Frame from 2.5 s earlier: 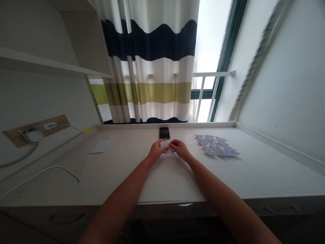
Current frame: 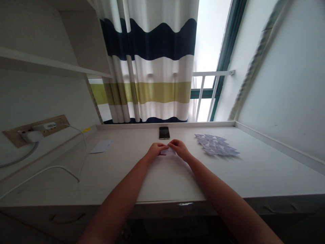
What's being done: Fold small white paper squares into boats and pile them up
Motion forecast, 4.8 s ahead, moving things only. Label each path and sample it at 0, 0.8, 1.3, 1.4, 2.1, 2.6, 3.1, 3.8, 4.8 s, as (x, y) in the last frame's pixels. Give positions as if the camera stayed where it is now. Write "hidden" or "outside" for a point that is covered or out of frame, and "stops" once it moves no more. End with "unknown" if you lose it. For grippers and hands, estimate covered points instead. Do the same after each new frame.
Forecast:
white folding paper: (168, 151) (168, 151) (169, 150) (169, 150) (169, 150) (165, 147) (164, 148) (166, 148) (168, 144)

